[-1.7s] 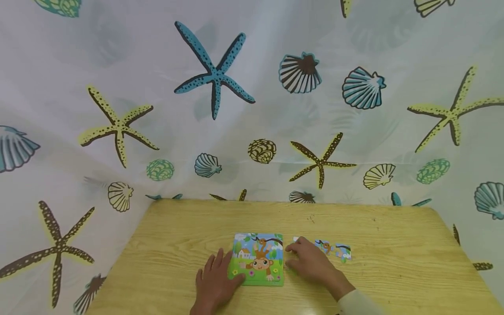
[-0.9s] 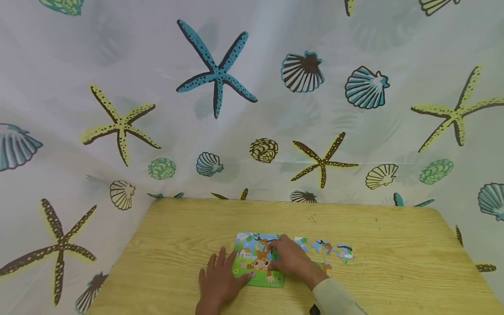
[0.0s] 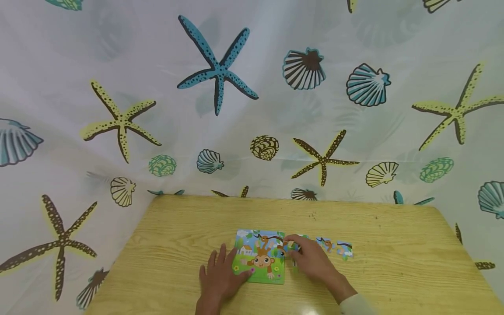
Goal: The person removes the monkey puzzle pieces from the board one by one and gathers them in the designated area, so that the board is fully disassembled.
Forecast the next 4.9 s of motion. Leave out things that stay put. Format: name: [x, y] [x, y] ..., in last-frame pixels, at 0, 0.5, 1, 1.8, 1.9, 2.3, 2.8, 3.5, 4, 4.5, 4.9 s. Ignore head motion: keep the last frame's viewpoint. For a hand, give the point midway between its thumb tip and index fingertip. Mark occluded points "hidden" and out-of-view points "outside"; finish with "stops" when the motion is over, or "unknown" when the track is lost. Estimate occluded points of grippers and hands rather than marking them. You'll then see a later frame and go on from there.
blue and green puzzle piece with monkey ear: [291, 248] [336, 259] [347, 267] stops
green corner puzzle piece with yellow and pink flowers: [241, 270] [241, 270] [241, 270] [241, 270] [241, 270] [241, 270] [238, 269] [239, 268] [242, 266] [279, 272] [301, 288]
right hand: [270, 237] [311, 250] [322, 256] [259, 250] [253, 249] [229, 253] [229, 255] [228, 254] [232, 249] [263, 251] [281, 265]

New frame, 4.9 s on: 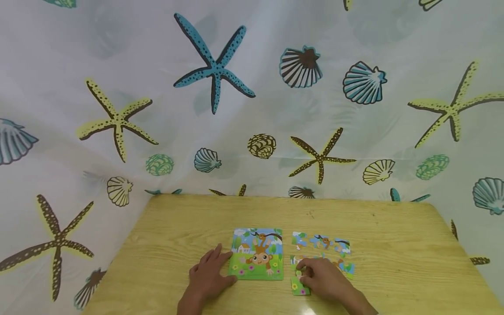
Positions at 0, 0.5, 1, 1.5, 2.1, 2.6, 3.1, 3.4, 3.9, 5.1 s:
green edge puzzle piece with pink flower and monkey chin: [256, 271] [256, 271] [256, 271] [256, 271] [256, 271] [253, 268] [255, 264] [255, 261] [293, 271] [322, 288]
right hand: [279, 263] [277, 260] [242, 252] [237, 255] [235, 259] [237, 257] [239, 249] [242, 244] [273, 256] [297, 271]

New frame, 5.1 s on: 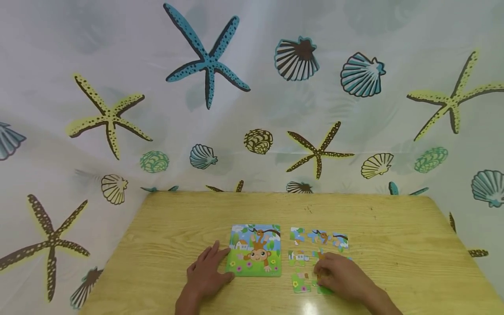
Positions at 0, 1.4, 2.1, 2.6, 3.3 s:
green corner puzzle piece with monkey hand: [272, 268] [271, 265] [281, 262] [325, 266] [349, 283]
right hand: [295, 267] [249, 251] [260, 244] [299, 251] [323, 265]

